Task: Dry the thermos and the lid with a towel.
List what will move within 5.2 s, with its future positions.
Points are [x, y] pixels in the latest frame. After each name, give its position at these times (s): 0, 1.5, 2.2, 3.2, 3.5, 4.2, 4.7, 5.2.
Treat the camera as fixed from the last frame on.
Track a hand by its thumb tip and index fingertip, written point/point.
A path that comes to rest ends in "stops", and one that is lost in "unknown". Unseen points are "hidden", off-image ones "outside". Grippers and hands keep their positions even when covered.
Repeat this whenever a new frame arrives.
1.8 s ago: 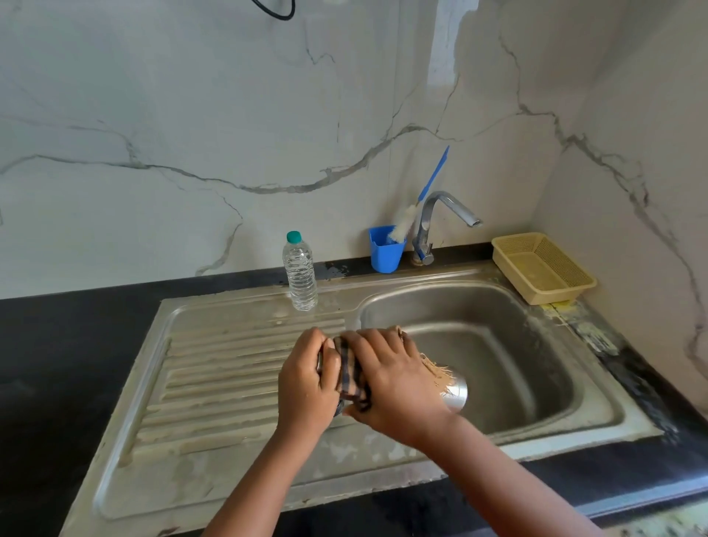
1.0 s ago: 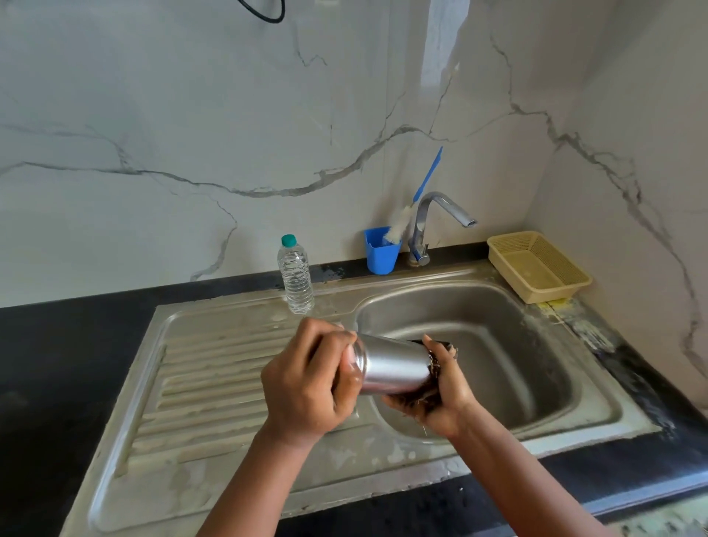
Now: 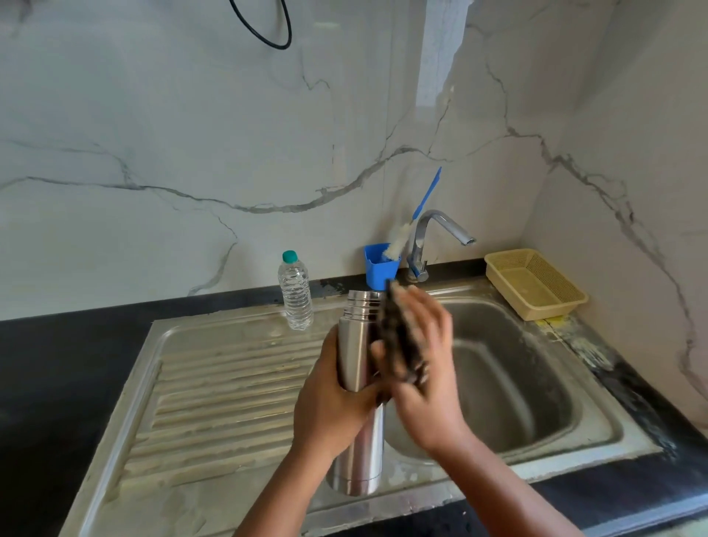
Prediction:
stainless steel thermos: [360, 387] [392, 360] [389, 424] [327, 350] [368, 354] [414, 393] [394, 368] [376, 372]
brown and black checked towel: [400, 334] [448, 326] [435, 333] [403, 389] [400, 421] [402, 452] [433, 376] [408, 360]
left hand: [393, 376]/[365, 325] [407, 415]/[374, 350] [416, 444]/[377, 361] [304, 331]/[306, 312] [395, 373]/[345, 327] [445, 417]/[406, 348] [422, 366]/[386, 327] [396, 359]/[377, 334]
right hand: [375, 347]/[391, 295] [400, 315]/[408, 307] [394, 333]/[375, 325] [367, 404]/[367, 365] [417, 361]/[373, 372] [402, 383]/[386, 392] [427, 347]/[390, 348] [393, 375]/[404, 319]

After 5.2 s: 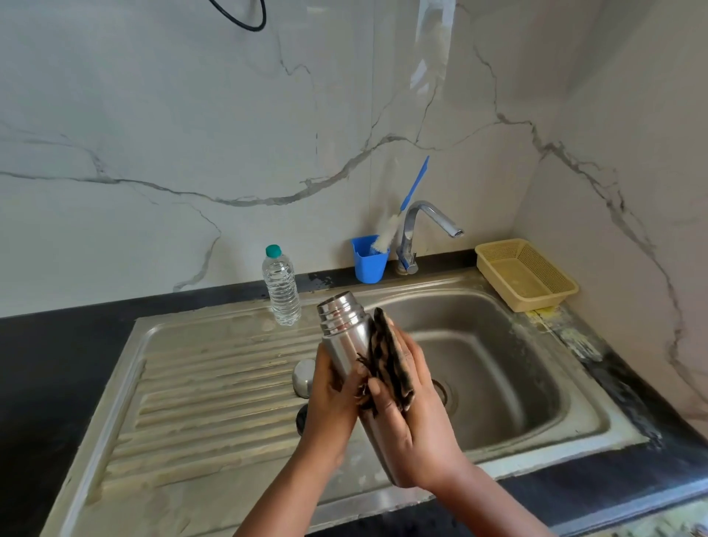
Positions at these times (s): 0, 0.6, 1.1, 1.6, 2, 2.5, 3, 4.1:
stainless steel thermos: [356, 371] [390, 351] [442, 321] [473, 298] [434, 312] [443, 354] [261, 354] [232, 386]
brown and black checked towel: [387, 360] [424, 349] [504, 332] [491, 288] [513, 299] [472, 335] [469, 366] [423, 396]
left hand: [375, 358]/[359, 331] [393, 311]/[382, 311] [407, 297]/[428, 326] [399, 333]/[410, 359] [396, 302]/[403, 322] [477, 361]/[448, 311] [294, 359]/[252, 343] [292, 398]/[229, 367]
right hand: [371, 375]/[384, 316] [407, 371]/[410, 322] [469, 344]/[488, 298] [478, 305]/[482, 267] [477, 313]/[480, 281] [451, 316]/[433, 338] [465, 349]/[464, 354] [422, 386]/[425, 384]

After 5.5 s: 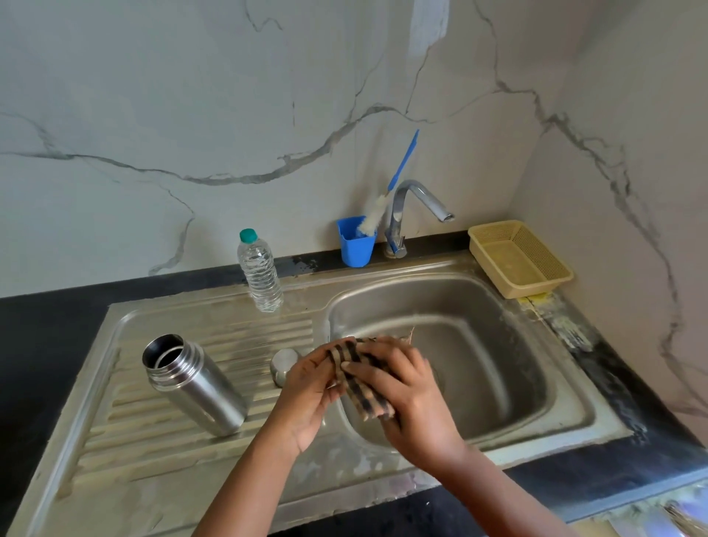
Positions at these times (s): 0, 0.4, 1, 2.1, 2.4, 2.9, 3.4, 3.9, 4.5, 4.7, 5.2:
brown and black checked towel: [363, 379] [402, 347] [426, 341] [423, 331] [418, 330] [416, 329] [424, 339] [428, 341] [429, 326] [398, 356] [400, 351]
black thermos stopper: hidden [372, 342] [396, 333] [386, 327] [391, 325] [391, 326] [386, 330] [401, 332] [374, 340] [372, 347] [380, 341]
left hand: [347, 353]/[355, 344] [372, 351]/[376, 323] [396, 343]/[386, 320] [396, 340]/[374, 314] [403, 331]/[387, 316] [409, 337]/[390, 312] [401, 345]/[382, 314] [413, 351]/[398, 311] [391, 361]/[357, 306] [396, 353]/[370, 297] [398, 357]/[384, 298]
right hand: [372, 388]/[351, 361] [409, 359]/[384, 327] [409, 344]/[410, 321] [398, 354]/[406, 312] [404, 348]/[408, 310] [403, 349]/[406, 312] [406, 342]/[399, 329] [413, 326]/[400, 327] [430, 335]/[419, 317] [396, 365]/[381, 346] [404, 351]/[390, 332]

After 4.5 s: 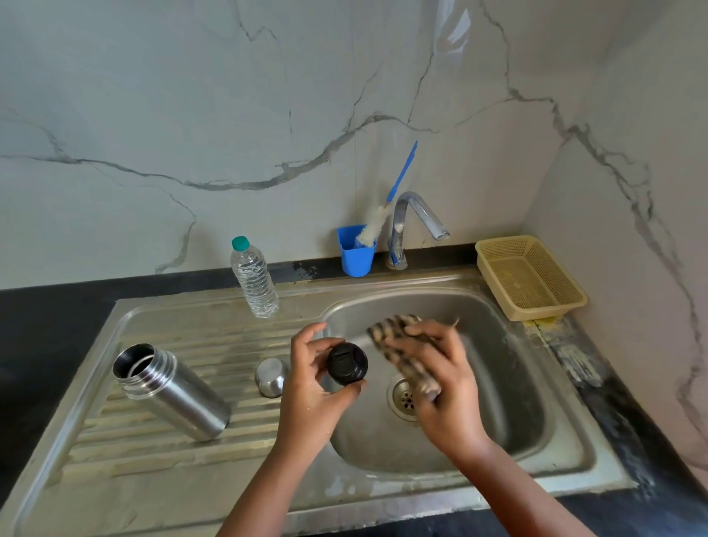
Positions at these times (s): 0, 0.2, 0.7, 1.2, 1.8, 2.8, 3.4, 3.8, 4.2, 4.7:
brown and black checked towel: [403, 354] [369, 383] [372, 377] [376, 385] [382, 374] [387, 392] [396, 385] [379, 395] [404, 382] [393, 381]
black thermos stopper: [347, 363] [341, 371] [352, 365] [352, 361] [353, 354] [357, 354] [361, 366] [360, 368] [368, 368] [352, 347]
left hand: [365, 386]/[330, 327] [369, 378]/[340, 321] [373, 382]/[355, 323] [370, 376]/[358, 323] [371, 375]/[349, 322] [371, 373]/[345, 322] [380, 387]/[347, 337] [371, 389]/[356, 333] [381, 393]/[354, 337] [367, 368]/[341, 333]
right hand: [404, 364]/[393, 344] [366, 392]/[351, 372] [377, 378]/[362, 357] [369, 380]/[359, 363] [381, 375]/[368, 346] [390, 386]/[373, 366] [396, 381]/[381, 357] [377, 390]/[360, 375] [422, 377]/[394, 344] [393, 374]/[375, 346]

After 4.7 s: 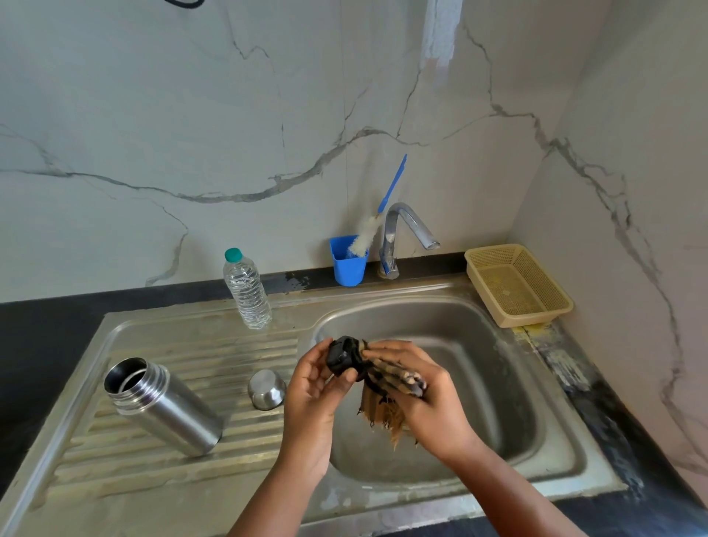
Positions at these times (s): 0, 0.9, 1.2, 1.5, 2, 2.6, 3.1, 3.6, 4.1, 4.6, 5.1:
brown and black checked towel: [387, 390] [380, 405] [376, 418] [393, 393] [407, 393] [399, 410] [416, 418] [427, 431] [421, 388] [395, 375] [402, 364]
black thermos stopper: [346, 357] [349, 363] [353, 362] [333, 362] [286, 419] [233, 448] [242, 448] stops
steel thermos cup lid: [265, 390] [265, 390] [265, 390] [265, 390] [265, 390] [265, 390] [262, 383] [275, 374] [351, 368] [371, 370] [372, 360]
left hand: [362, 377]/[335, 343] [357, 388]/[348, 345] [363, 385]/[345, 342] [360, 386]/[334, 344] [322, 427]/[293, 412] [269, 452]/[239, 434] [269, 375]/[269, 387] [291, 374]/[265, 365] [343, 360]/[345, 362] [358, 366]/[367, 366] [359, 356]/[363, 358]
right hand: [387, 382]/[369, 355] [367, 385]/[358, 361] [361, 384]/[349, 376] [379, 375]/[380, 370] [399, 375]/[401, 365] [392, 390]/[393, 382] [410, 400]/[411, 393] [423, 415]/[422, 408] [419, 370]/[415, 367] [408, 392]/[377, 343] [378, 380]/[382, 333]

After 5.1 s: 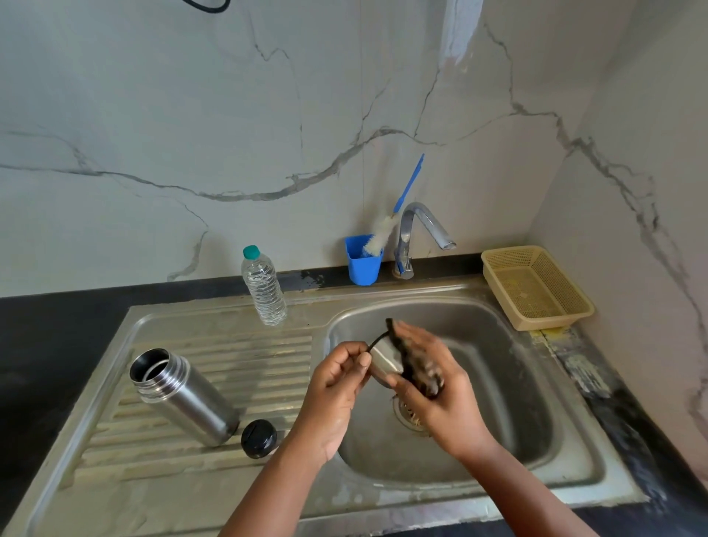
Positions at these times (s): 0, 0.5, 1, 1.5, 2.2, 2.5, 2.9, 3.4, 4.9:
brown and black checked towel: [416, 363] [405, 382] [424, 372] [409, 388] [415, 373] [423, 405] [431, 407] [428, 410] [374, 361]
steel thermos cup lid: [386, 359] [387, 368] [392, 363] [387, 372] [391, 372] [402, 362] [409, 369] [400, 369] [351, 353]
left hand: [373, 354]/[376, 357] [371, 353]/[389, 353] [372, 358]/[392, 353] [376, 363]/[391, 366] [379, 370]/[391, 361] [387, 381]/[403, 361] [394, 381]/[403, 362] [396, 389]/[408, 373] [351, 319]/[378, 344]
right hand: [392, 378]/[396, 332] [395, 389]/[389, 358] [384, 394]/[401, 336] [391, 393]/[385, 362] [380, 403]/[390, 343] [418, 351]/[385, 359] [428, 364]/[397, 365] [422, 368]/[404, 372] [367, 376]/[358, 343]

